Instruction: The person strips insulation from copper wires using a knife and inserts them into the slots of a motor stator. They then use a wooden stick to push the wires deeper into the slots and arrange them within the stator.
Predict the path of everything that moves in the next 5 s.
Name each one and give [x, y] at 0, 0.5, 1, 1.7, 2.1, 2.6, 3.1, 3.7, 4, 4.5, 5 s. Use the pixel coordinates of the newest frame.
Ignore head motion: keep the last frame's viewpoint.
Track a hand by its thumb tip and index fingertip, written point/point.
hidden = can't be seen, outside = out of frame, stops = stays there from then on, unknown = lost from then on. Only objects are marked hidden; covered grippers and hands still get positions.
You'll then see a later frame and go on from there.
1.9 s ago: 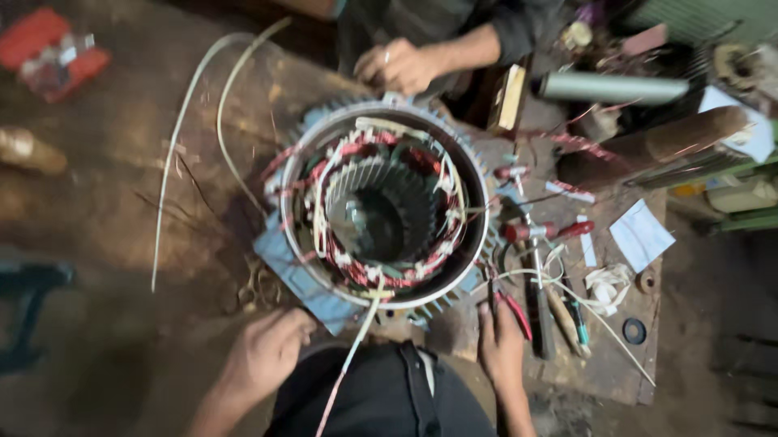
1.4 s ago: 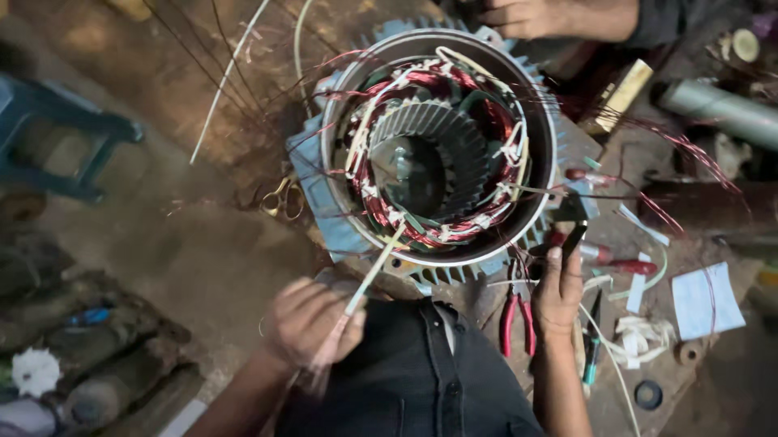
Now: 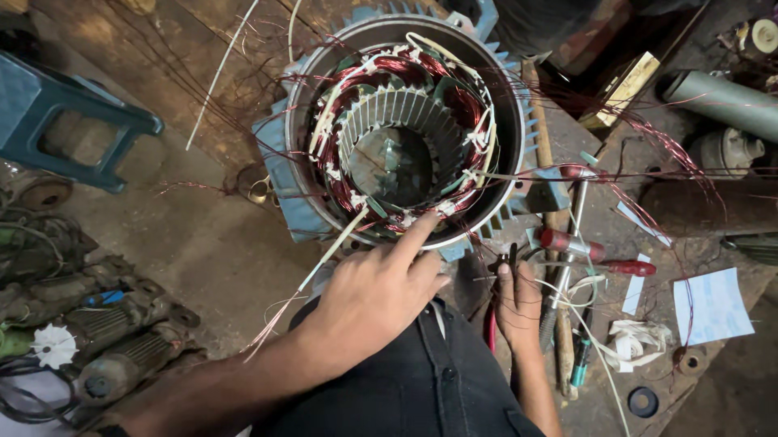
knife with dark blade: [512, 259] [509, 262] [524, 256] [546, 247] hidden hidden hidden hidden hidden hidden hidden
left hand: [439, 287]/[418, 271] [467, 273]/[445, 253] [476, 269]/[453, 251] [469, 267]/[450, 258] [464, 274]/[454, 260] [468, 269]/[450, 268] [458, 272]/[445, 264] [462, 268]/[443, 265] [465, 268]/[439, 266] [475, 276]/[446, 263] [475, 271]/[451, 259]
right hand: [505, 267]/[502, 269] [500, 269]/[499, 265] [511, 262]/[507, 259] [531, 253]/[532, 240] [525, 256]/[528, 234] [524, 252]/[530, 229] [521, 258]/[521, 244] [516, 258]/[522, 234] [520, 261]/[522, 241] [513, 264]/[517, 245] [521, 261]/[530, 234]

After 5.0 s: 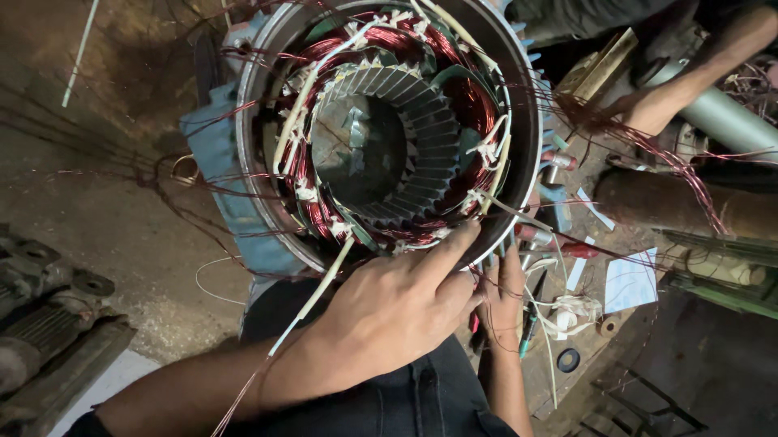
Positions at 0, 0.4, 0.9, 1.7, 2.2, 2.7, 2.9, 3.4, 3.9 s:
knife with dark blade: hidden [493, 265] [439, 289] [441, 289] [446, 284] [456, 278] [517, 247] [603, 184] [601, 183]
blue motor stator with copper windings: [387, 131] [387, 131] [387, 131] [387, 131] [387, 131] [387, 131] [387, 131] [394, 130] [396, 145]
left hand: [469, 304]/[442, 289] [425, 368]/[397, 359] [357, 334]/[343, 321] [390, 333]/[355, 321] [431, 332]/[399, 304] [451, 293]/[428, 263] [455, 379]/[436, 358] [223, 265]/[180, 222] [245, 247]/[209, 157]
right hand: [490, 254]/[501, 226] [486, 270]/[485, 260] [437, 301]/[435, 292] [438, 301]/[441, 285] [442, 294]/[452, 292] [453, 293]/[458, 288] [512, 257]/[510, 241] [592, 184]/[555, 155] [582, 181]/[557, 172]

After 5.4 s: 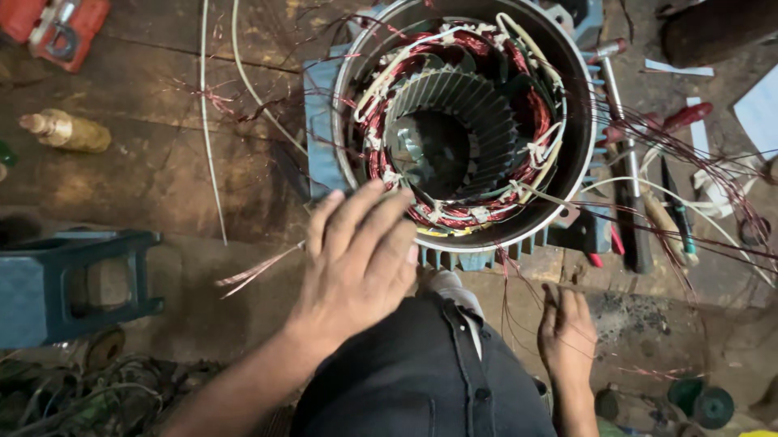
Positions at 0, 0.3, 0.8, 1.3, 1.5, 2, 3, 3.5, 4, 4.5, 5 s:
knife with dark blade: [551, 293] [550, 307] [589, 323] [652, 330] [706, 336] [755, 275] [657, 309] [615, 380] [575, 388] [545, 380] [548, 351]
copper wire lead with short sleeve: [577, 208] [577, 208] [577, 208] [577, 208] [596, 202] [614, 204] [548, 206] [526, 254] [512, 280] [498, 237] [479, 219]
left hand: [411, 246]/[408, 226] [446, 265]/[448, 241] [494, 263]/[509, 223] [510, 270]/[553, 206] [553, 267]/[574, 221] [623, 214]/[617, 196] [503, 259]/[477, 240] [553, 268]/[515, 234] [560, 266]/[545, 231] [508, 250]/[501, 242] [485, 257]/[494, 251]
right hand: [550, 302]/[553, 291] [551, 312]/[554, 299] [594, 330]/[590, 318] outside [681, 316]/[700, 295] [667, 231]/[676, 232] [615, 295]/[625, 284] [559, 325]/[575, 321] [546, 353]/[545, 337] [532, 360]/[513, 342] [537, 326]/[532, 305]

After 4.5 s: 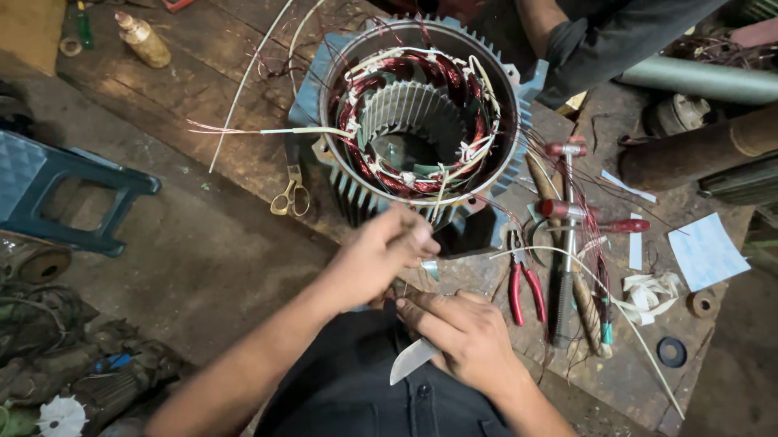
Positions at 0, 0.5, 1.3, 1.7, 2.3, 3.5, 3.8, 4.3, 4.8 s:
knife with dark blade: [416, 353] [430, 335] [415, 245] [422, 256] [414, 248] [414, 238] [434, 236] [387, 273] [400, 262]
copper wire lead with short sleeve: [425, 231] [415, 216] [404, 230] [405, 229] [409, 223] [396, 227] [411, 234] [399, 234] [406, 230]
left hand: [422, 224]/[424, 229] [405, 232]/[416, 234] [360, 299]/[366, 295] [368, 309]/[370, 295] [367, 309]/[377, 291] [360, 301]/[362, 282] [388, 293]/[395, 280] [354, 304]/[375, 277] [369, 293]/[377, 283]
right hand: [413, 336]/[400, 306] [428, 311]/[430, 288] [413, 257]/[423, 250] [412, 265]/[417, 250] [422, 269]/[405, 229] [416, 272]/[396, 231] [438, 261]/[446, 247] [404, 282]/[408, 254] [412, 265]/[412, 248]

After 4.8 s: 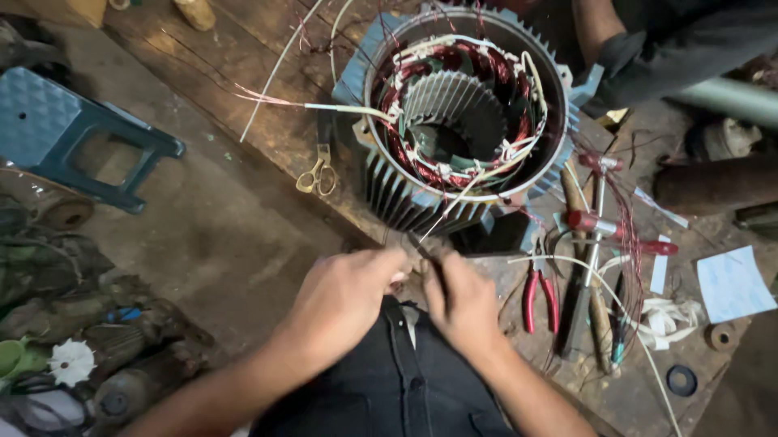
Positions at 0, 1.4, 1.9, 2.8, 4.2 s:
knife with dark blade: [425, 255] [414, 260] [414, 267] [417, 265] [416, 261]
right hand: [437, 260]/[440, 242] [437, 269]/[437, 238] [431, 277]/[437, 263] [438, 277]/[440, 252] [437, 265]/[443, 243]

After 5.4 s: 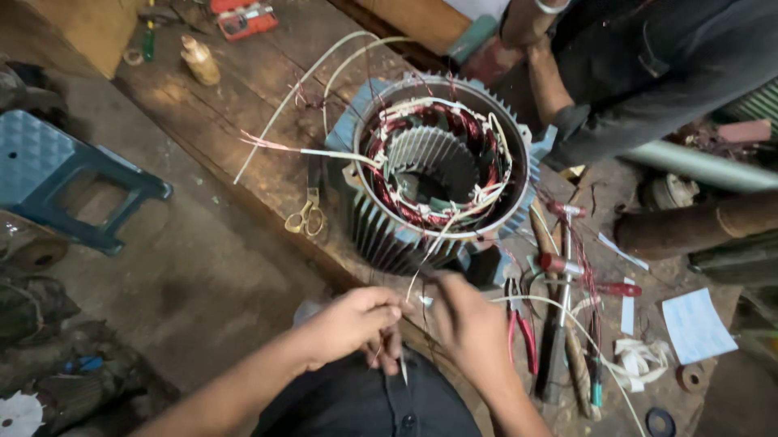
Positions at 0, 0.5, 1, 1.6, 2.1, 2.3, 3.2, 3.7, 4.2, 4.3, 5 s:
knife with dark blade: [429, 284] [395, 286] [415, 296] [454, 270] [418, 289] [400, 301] [421, 274] [423, 274] [447, 271] [462, 273] [491, 256]
copper wire lead with short sleeve: [423, 262] [416, 256] [417, 257] [408, 256] [414, 263] [420, 260] [423, 253] [416, 259] [404, 249] [417, 245] [427, 245]
left hand: [387, 320]/[395, 307] [368, 321]/[381, 302] [373, 316]/[386, 297] [396, 311]/[405, 295] [369, 324]/[385, 304] [382, 320]/[388, 303] [400, 302]/[405, 305] [374, 315]/[389, 299] [395, 291]/[399, 293] [389, 288]/[396, 281] [414, 301]/[414, 261]
right hand: [433, 301]/[438, 280] [416, 297]/[424, 280] [426, 303]/[433, 283] [457, 289]/[465, 274] [418, 297]/[427, 281] [407, 308]/[416, 295] [427, 298]/[432, 286] [416, 294]/[427, 282] [443, 296]/[449, 287] [449, 296]/[455, 282] [467, 264]/[473, 246]

